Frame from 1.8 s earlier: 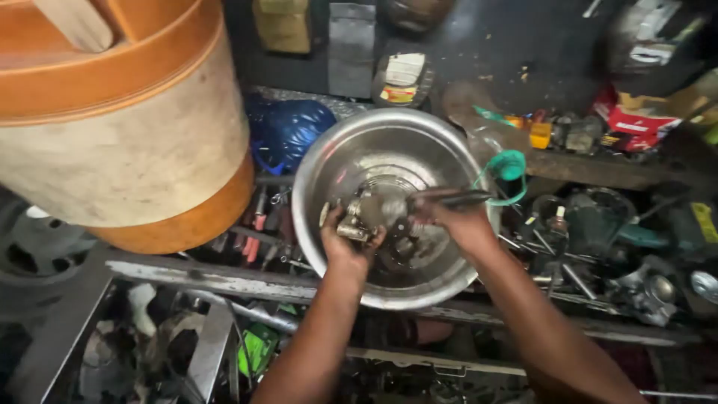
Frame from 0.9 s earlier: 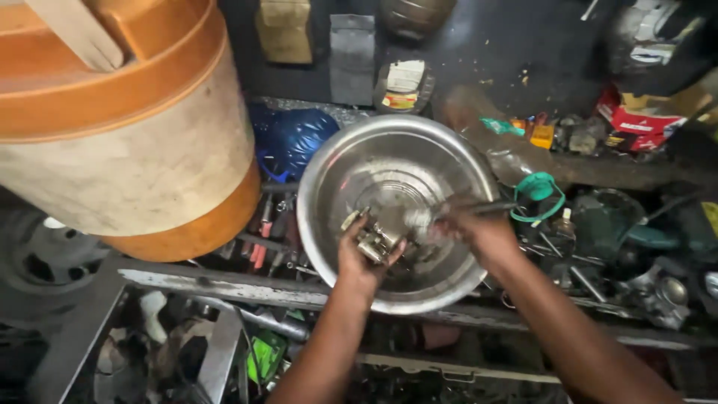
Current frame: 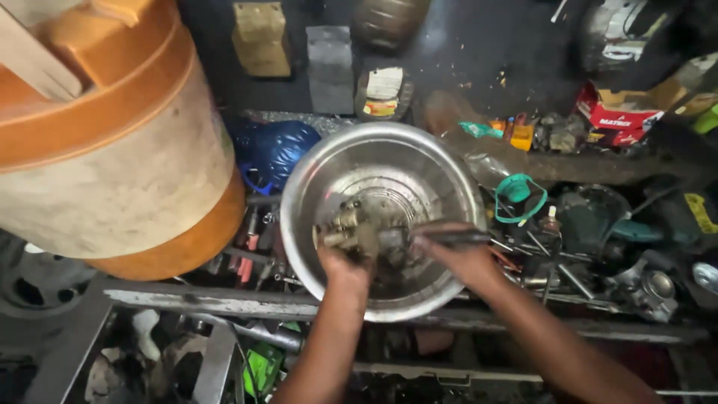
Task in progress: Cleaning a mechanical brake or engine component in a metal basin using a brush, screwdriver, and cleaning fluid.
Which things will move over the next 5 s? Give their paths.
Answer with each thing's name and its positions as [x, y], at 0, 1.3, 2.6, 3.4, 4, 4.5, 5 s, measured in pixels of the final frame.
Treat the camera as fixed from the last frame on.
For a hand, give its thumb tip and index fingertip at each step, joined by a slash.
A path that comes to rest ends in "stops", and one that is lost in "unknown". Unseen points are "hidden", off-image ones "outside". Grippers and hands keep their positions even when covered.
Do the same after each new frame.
metal carburetor body: [350, 232] [361, 232] [368, 244] [344, 231] [369, 227] [373, 236] [367, 239]
black-handled cleaning brush: [435, 238] [450, 235] [437, 236] [394, 239] [454, 230] [430, 252] [430, 252]
left hand: [316, 225]/[342, 206] [346, 226]/[341, 215] [347, 228]/[361, 221] [335, 229]/[342, 223] [369, 242]/[357, 206] [377, 255]/[367, 218] [368, 265]/[331, 205]
right hand: [421, 244]/[416, 233] [438, 239]/[435, 229] [422, 240]/[418, 233] [388, 248]/[386, 239] [449, 236]/[466, 217] [485, 260]/[485, 244] [447, 277]/[446, 261]

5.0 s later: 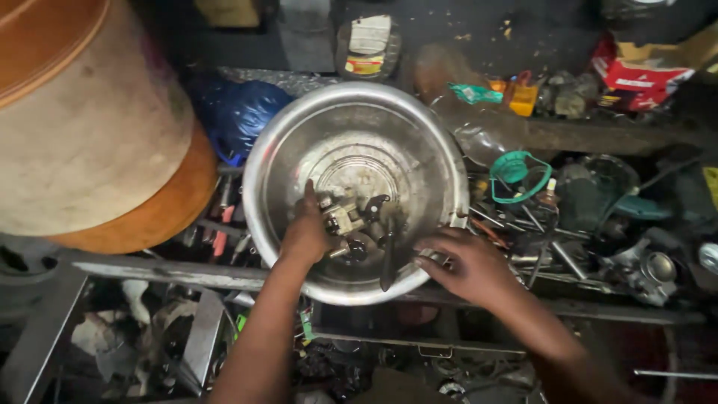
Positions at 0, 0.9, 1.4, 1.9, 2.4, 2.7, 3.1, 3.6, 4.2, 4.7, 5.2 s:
metal carburetor body: [341, 218] [325, 209] stops
small metal cylindrical slide: hidden hidden hidden [351, 224] [337, 221] [340, 229] [342, 234] [347, 235] [337, 225] [338, 224] [348, 213]
left hand: [342, 245]/[303, 180] [367, 230]/[369, 223] [358, 242]/[363, 228] [362, 244]/[346, 215] [349, 239]/[342, 206] [359, 241]/[350, 208] [359, 250]/[351, 204] [329, 214]/[356, 230] [313, 210]/[340, 206] [319, 213]/[335, 205] [330, 209]/[340, 191]
right hand: [420, 265]/[420, 247] [408, 253]/[400, 236] [430, 254]/[424, 237] [392, 247]/[384, 216] [397, 220]/[394, 204] [386, 229]/[354, 215] [385, 243]/[352, 226] [368, 250]/[333, 236] [382, 244]/[342, 227] [372, 263]/[336, 244] [389, 241]/[349, 224]

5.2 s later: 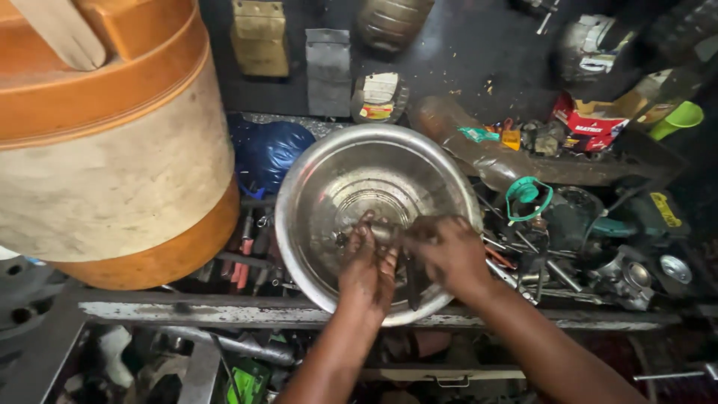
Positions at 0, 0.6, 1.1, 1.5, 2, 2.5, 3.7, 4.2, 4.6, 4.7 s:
small metal cylindrical slide: [381, 233] [389, 231] [392, 233] [394, 228] [390, 231] [386, 239] [376, 251] [378, 256] [371, 257] [377, 260]
left hand: [366, 229]/[372, 214] [368, 221]/[383, 206] [375, 215]/[384, 207] [376, 210]/[386, 203] [375, 212]/[385, 210] [367, 215]/[382, 218] [348, 215]/[366, 234] [350, 219]/[368, 233] [336, 219]/[360, 226] [345, 219]/[374, 222]
right hand: [428, 252]/[396, 236] [423, 239]/[403, 226] [418, 239]/[432, 231] [437, 243]/[410, 231] [440, 250]/[408, 237] [413, 250]/[403, 240] [415, 282]/[386, 266] [399, 265]/[404, 268] [412, 268]/[397, 260] [416, 272]/[392, 257]

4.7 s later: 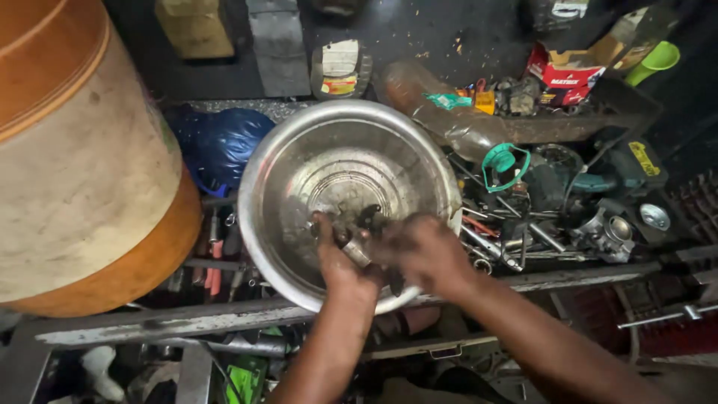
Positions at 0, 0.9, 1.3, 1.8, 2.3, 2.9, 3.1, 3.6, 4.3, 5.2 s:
small metal cylindrical slide: [357, 251] [361, 255] [359, 255] [364, 252] [357, 248] [348, 249] [340, 255] [346, 253] [369, 255] [375, 263]
left hand: [318, 213]/[350, 211] [336, 216]/[360, 213] [330, 214]/[354, 209] [337, 222]/[353, 221] [348, 226]/[361, 223] [347, 229]/[355, 219] [336, 228]/[344, 222] [327, 226]/[349, 215] [337, 218]/[349, 224] [352, 227]/[361, 227]
right hand: [398, 261]/[371, 249] [394, 263]/[366, 252] [401, 257]/[375, 248] [404, 244]/[386, 234] [404, 273]/[377, 263] [391, 271]/[373, 258] [389, 276]/[362, 268] [382, 273]/[364, 263] [394, 279]/[381, 272] [405, 273]/[398, 253]

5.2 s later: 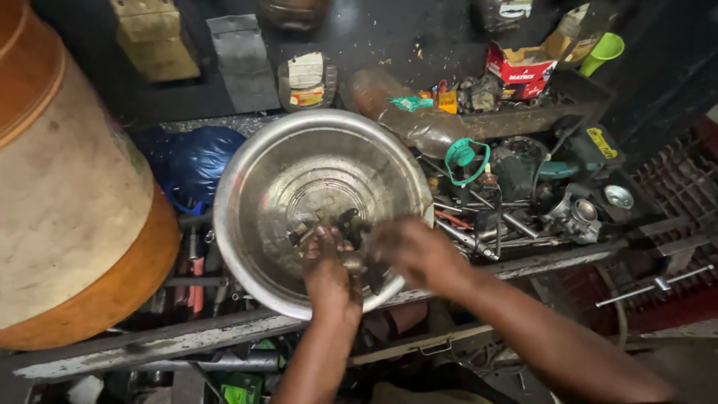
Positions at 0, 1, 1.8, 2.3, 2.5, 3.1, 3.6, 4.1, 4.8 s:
small metal cylindrical slide: [351, 263] [373, 239] [356, 240] [349, 242] [350, 240] [356, 249] [350, 258] [352, 250] [362, 247]
left hand: [325, 230]/[335, 229] [348, 213]/[354, 212] [378, 243]/[359, 220] [362, 249]/[348, 226] [358, 243]/[352, 228] [368, 260]/[355, 236] [357, 256]/[352, 237] [358, 259]/[354, 239] [378, 255]/[362, 230]
right hand: [381, 270]/[374, 251] [387, 247]/[384, 230] [379, 241]/[367, 225] [366, 245]/[359, 232] [360, 254]/[352, 242] [373, 250]/[366, 233] [360, 263]/[349, 248] [366, 260]/[356, 246] [379, 248]/[374, 235]

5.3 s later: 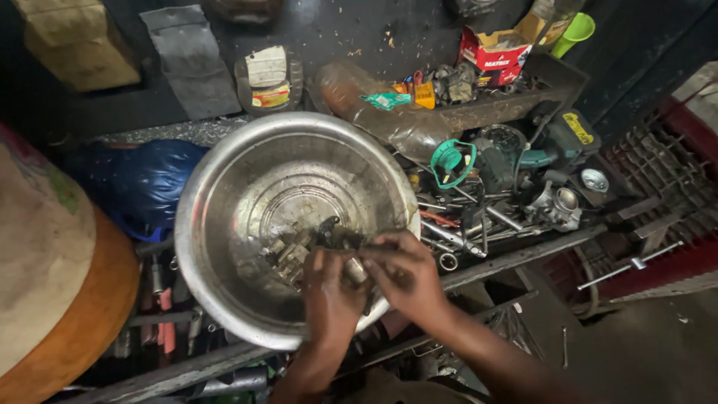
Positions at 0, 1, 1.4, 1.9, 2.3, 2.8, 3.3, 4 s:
small metal cylindrical slide: [355, 270] [353, 272] [349, 260] [341, 249] [340, 249] [339, 251] [326, 256] [331, 255]
left hand: [368, 274]/[351, 256] [357, 274]/[351, 250] [357, 270]/[342, 242] [351, 254]/[336, 235] [352, 254]/[334, 241] [359, 255]/[329, 232] [346, 256]/[324, 241] [352, 260]/[325, 241]
right hand: [370, 271]/[362, 255] [366, 282]/[354, 269] [359, 264]/[353, 251] [355, 244]/[347, 231] [353, 246]/[345, 232] [353, 243]/[345, 235] [341, 256]/[332, 248] [342, 260]/[334, 250]

